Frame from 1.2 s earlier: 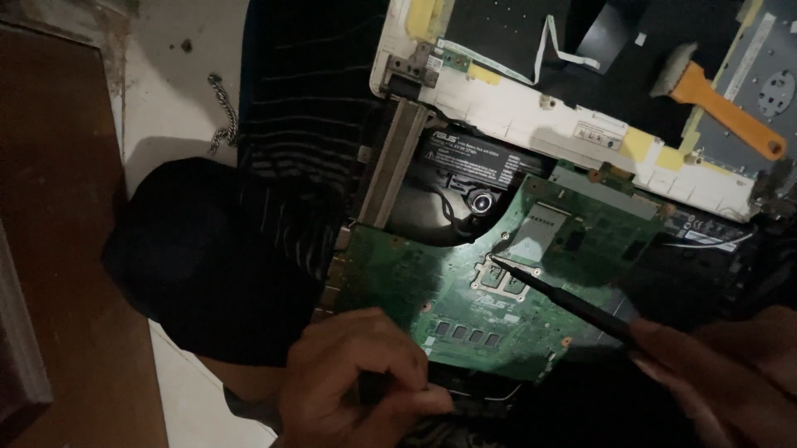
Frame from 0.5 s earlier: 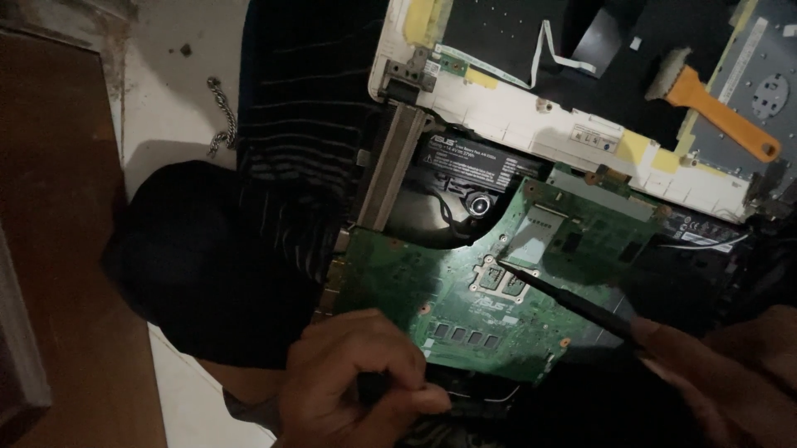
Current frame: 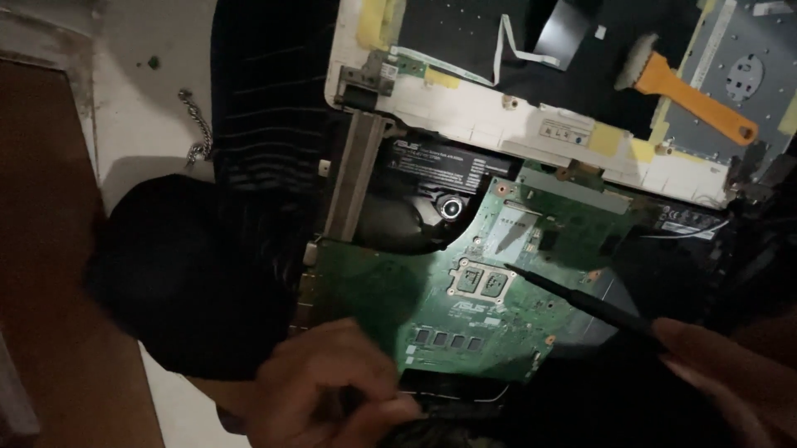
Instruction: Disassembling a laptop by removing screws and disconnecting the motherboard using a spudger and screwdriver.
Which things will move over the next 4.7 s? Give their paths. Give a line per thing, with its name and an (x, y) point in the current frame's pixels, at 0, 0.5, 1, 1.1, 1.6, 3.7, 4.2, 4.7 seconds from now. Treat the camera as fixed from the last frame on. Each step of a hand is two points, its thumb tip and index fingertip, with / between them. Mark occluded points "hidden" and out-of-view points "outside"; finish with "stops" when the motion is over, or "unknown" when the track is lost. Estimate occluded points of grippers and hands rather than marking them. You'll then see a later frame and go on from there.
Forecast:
black screwdriver: (608, 314) (607, 320) (598, 338) (596, 340) (601, 342) hidden hidden (628, 372)
left hand: (422, 393)/(390, 387) (415, 379)/(383, 377) (420, 377)/(388, 375) (420, 374)/(387, 376) (419, 373)/(387, 375) (436, 401)/(415, 402) outside outside
right hand: (693, 368)/(691, 340) (691, 380)/(666, 340) (632, 399)/(640, 388) (643, 398)/(621, 387) (619, 395)/(664, 384) unknown

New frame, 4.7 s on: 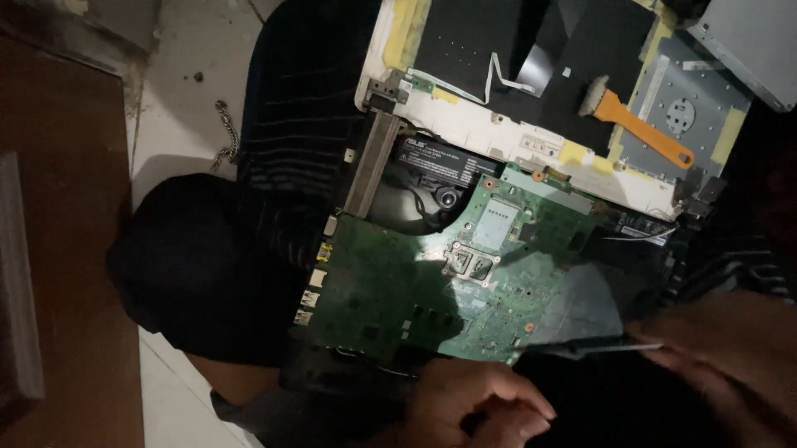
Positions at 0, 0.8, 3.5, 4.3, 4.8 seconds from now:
black screwdriver: (595, 345) (594, 362) (635, 300) (590, 302) (588, 303)
left hand: (538, 402)/(549, 406) (467, 341)/(476, 336) (474, 326)/(465, 299) (489, 304)/(491, 255) (488, 304)/(489, 257)
right hand: (651, 363)/(630, 324) (628, 381)/(637, 355) (729, 334)/(735, 312) (614, 328)/(621, 312) (617, 331)/(621, 314)

